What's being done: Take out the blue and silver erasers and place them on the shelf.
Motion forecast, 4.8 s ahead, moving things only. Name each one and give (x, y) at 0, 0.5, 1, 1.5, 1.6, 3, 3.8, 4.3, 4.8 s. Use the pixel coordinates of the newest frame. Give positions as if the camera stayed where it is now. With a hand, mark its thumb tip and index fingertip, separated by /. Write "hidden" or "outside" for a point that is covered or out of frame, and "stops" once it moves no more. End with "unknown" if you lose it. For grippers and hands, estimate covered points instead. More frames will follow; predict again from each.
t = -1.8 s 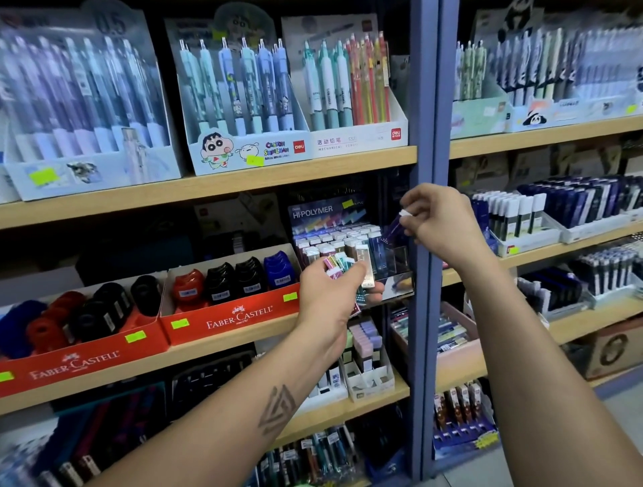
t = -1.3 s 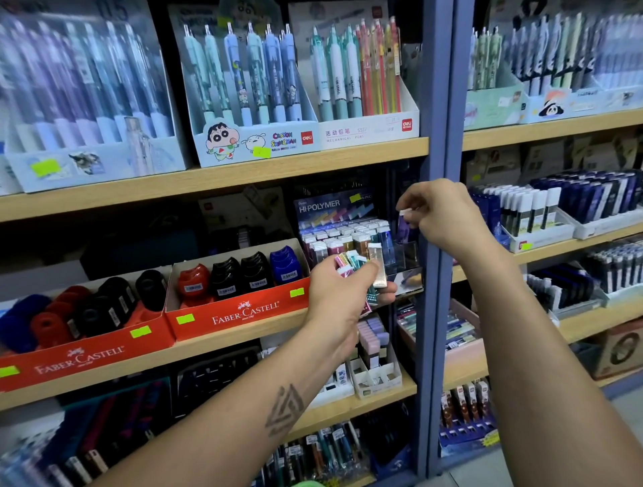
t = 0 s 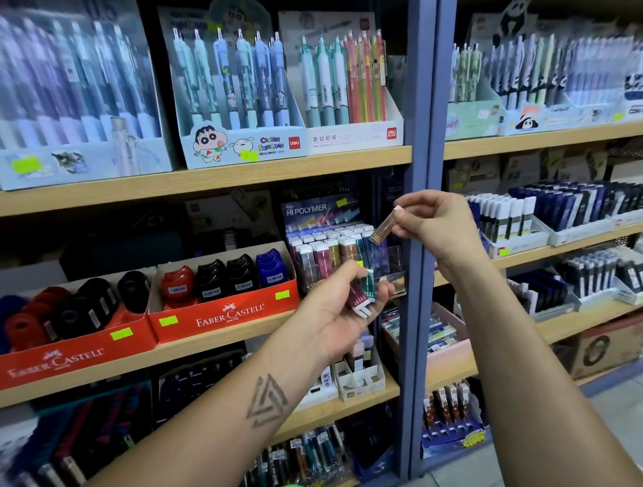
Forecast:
bunch of small colorful cases: (360, 294) (343, 311) (323, 295) (264, 255) (263, 255) (311, 252) (324, 255) (322, 249) (297, 226)
bronze case with white cap: (385, 226) (347, 236) (350, 214) (317, 233) (316, 233) hidden hidden hidden hidden
teal case with white cap: (368, 285) (353, 298) (335, 283) (273, 246) (273, 246) (365, 237) hidden hidden hidden
teal case with white cap: hidden hidden hidden hidden hidden (335, 242) (375, 227) hidden hidden
pink case with white cap: hidden hidden hidden hidden hidden hidden hidden (341, 241) (343, 215)
left hand: (374, 278)/(376, 278) (358, 298)/(361, 293) (336, 277)/(337, 273) (278, 242)/(275, 240) (279, 244)/(276, 241) (337, 246)/(334, 236) (339, 228)/(339, 235) (345, 252)/(350, 242) (319, 226)/(323, 222)
right hand: (394, 213)/(395, 208) (355, 223)/(355, 217) (358, 206)/(359, 201) (327, 227)/(322, 223) (324, 227)/(320, 224) (364, 230)/(359, 225) (368, 215)/(369, 211) (361, 246)/(353, 232) (345, 206)/(342, 195)

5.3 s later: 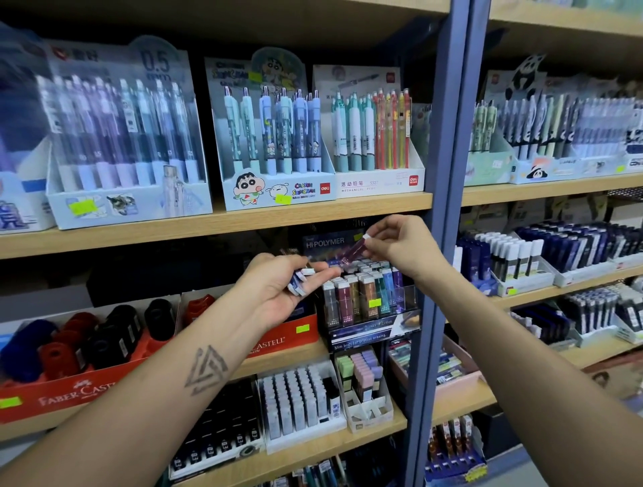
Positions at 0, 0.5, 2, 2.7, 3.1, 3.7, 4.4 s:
bunch of small colorful cases: (299, 281) (282, 283) (307, 295) (301, 307) (309, 297) (290, 286) (277, 293)
pink case with white cap: (356, 248) (335, 266) hidden hidden hidden hidden hidden
gold case with white cap: hidden (292, 263) (356, 281) (354, 287) hidden hidden hidden
pink case with white cap: hidden hidden (315, 276) (320, 277) (328, 264) (340, 257) (321, 269)
left hand: (310, 264)/(310, 264) (296, 269)/(296, 265) (321, 283)/(329, 271) (323, 278)/(325, 276) (333, 270)/(330, 267) (293, 280)/(298, 263) (290, 292)/(299, 277)
right hand: (368, 243)/(370, 240) (346, 259)/(340, 259) (352, 275)/(349, 267) (351, 280)/(341, 272) (332, 263)/(329, 258) (336, 257)/(331, 253) (325, 268)/(308, 263)

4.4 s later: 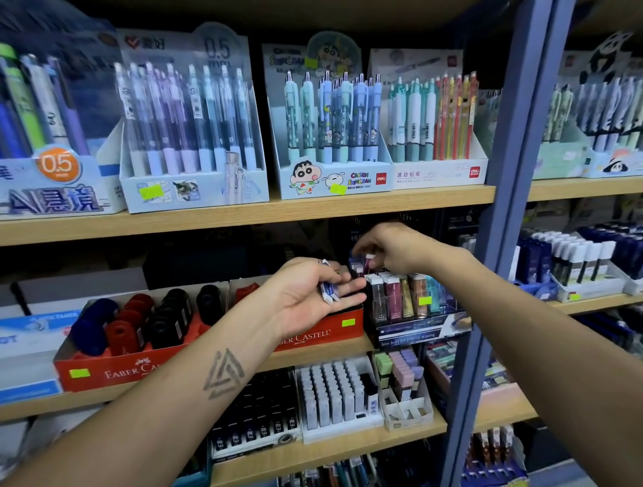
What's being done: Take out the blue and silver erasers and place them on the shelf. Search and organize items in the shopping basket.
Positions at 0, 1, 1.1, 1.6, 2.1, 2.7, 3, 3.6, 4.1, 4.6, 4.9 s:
blue case with white cap: hidden (397, 298) (398, 296) (416, 297) (434, 253) (447, 278) (445, 287) hidden hidden hidden hidden
left hand: (342, 285)/(350, 271) (418, 284)/(419, 283) (414, 284)/(425, 288) (433, 277)/(441, 279) (435, 281)/(427, 268) (404, 325)/(414, 319) (394, 333)/(406, 326) (246, 469)/(250, 482) outside outside outside
right hand: (372, 262)/(355, 257) (451, 247)/(449, 241) (455, 252)/(451, 247) (437, 269)/(434, 257) (456, 247)/(451, 238) (446, 263)/(438, 262) (447, 278)/(429, 264) (272, 456)/(264, 444) outside outside outside

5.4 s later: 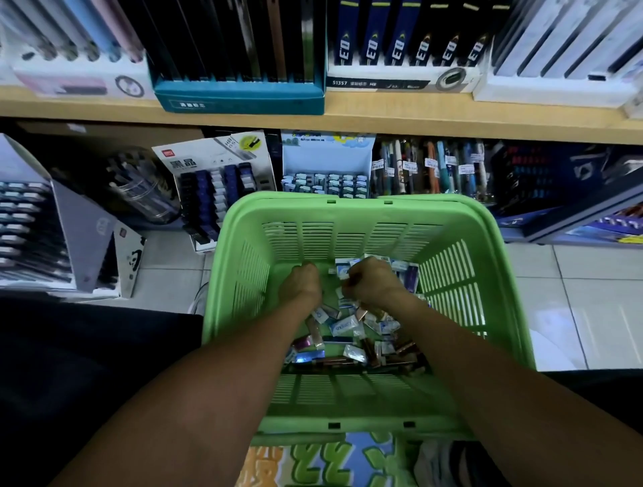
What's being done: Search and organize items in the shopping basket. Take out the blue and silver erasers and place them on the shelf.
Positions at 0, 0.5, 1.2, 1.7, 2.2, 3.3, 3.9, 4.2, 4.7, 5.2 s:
bunch of blue and silver cases: hidden (320, 289) hidden hidden (285, 300) (332, 272) (603, 123) hidden hidden hidden
left hand: (311, 286)/(310, 281) (331, 258)/(337, 274) (314, 318)/(321, 302) (301, 303)/(300, 288) (326, 313)/(322, 308) (350, 276)/(352, 272) outside unknown
right hand: (347, 288)/(354, 294) (337, 287)/(340, 286) (338, 318)/(330, 310) (334, 316)/(335, 307) (348, 322)/(331, 307) (356, 266)/(367, 260) outside unknown

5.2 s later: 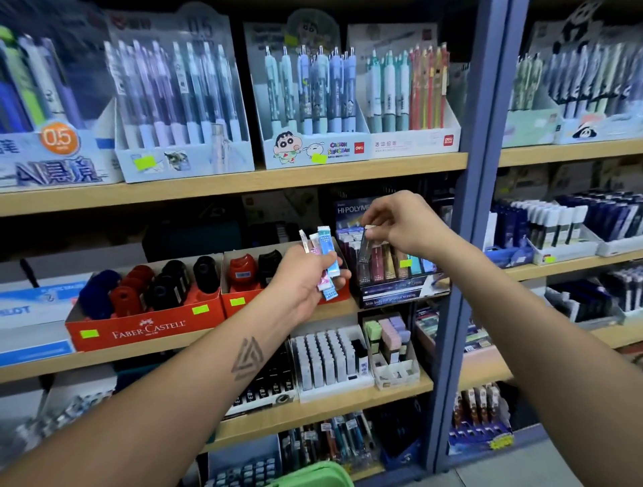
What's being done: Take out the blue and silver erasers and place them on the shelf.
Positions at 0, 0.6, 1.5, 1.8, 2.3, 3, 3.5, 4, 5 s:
bunch of blue and silver cases: (320, 262) (325, 264) (330, 271) (342, 270) (363, 238) (376, 239) (378, 247) (383, 252) (365, 235)
silver-gray case with white cap: (366, 246) (362, 254) (362, 263) hidden hidden hidden hidden hidden hidden
light blue case with white cap: (328, 248) (334, 251) (339, 258) (355, 248) (407, 212) (436, 238) (427, 246) hidden hidden
blue case with white cap: hidden hidden hidden hidden (374, 265) (385, 266) (386, 274) (390, 280) (383, 258)
teal case with white cap: hidden hidden hidden hidden (374, 220) (387, 224) (390, 232) (396, 238) (373, 219)
left hand: (332, 257)/(333, 252) (338, 261)/(340, 256) (345, 267)/(345, 262) (364, 265)/(363, 256) (380, 232)/(380, 227) (391, 235)/(385, 231) (394, 241)/(389, 238) (402, 248)/(396, 244) (380, 225)/(389, 228)
right hand: (367, 233)/(364, 227) (394, 232)/(358, 229) (386, 246)/(358, 242) (343, 250)/(351, 236) (408, 203)/(410, 208) (436, 237)/(432, 220) (429, 235)/(419, 222) (451, 234)/(419, 234) (394, 271)/(396, 253)

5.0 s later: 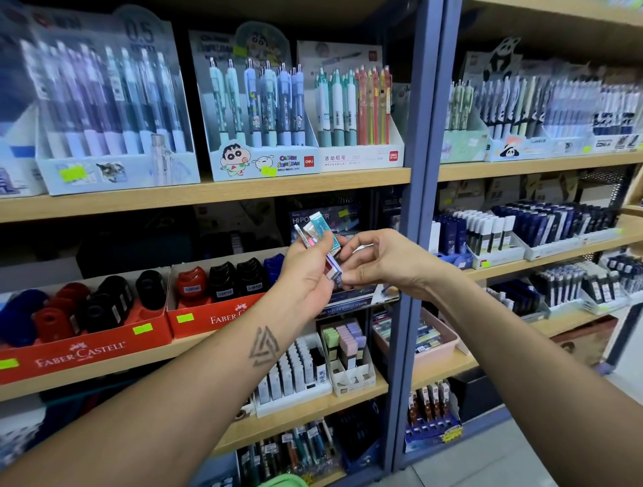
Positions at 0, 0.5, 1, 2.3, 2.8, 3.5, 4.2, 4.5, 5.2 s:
bunch of blue and silver cases: (316, 246) (308, 233) (316, 236) (330, 237) (330, 239) (337, 244) (324, 244) (324, 244) (332, 249)
blue case with white cap: (334, 268) (333, 259) (369, 240) (379, 243) (378, 244) hidden hidden hidden hidden
teal case with white cap: (323, 230) (312, 223) (324, 223) (336, 232) (336, 234) (353, 233) (363, 246) (364, 245) hidden
left hand: (331, 236)/(339, 239) (316, 226)/(325, 227) (326, 230)/(334, 228) (338, 241)/(337, 235) (338, 242)/(336, 237) (357, 241)/(356, 239) (333, 238)/(334, 242) (334, 238)/(333, 243) (340, 255)/(343, 248)
right hand: (343, 281)/(346, 264) (344, 276)/(341, 268) (387, 246)/(367, 213) (376, 238)/(374, 227) (381, 231)/(374, 225) (369, 223)/(360, 221) (363, 236)/(359, 227) (367, 237)/(365, 229) (357, 239)/(353, 230)

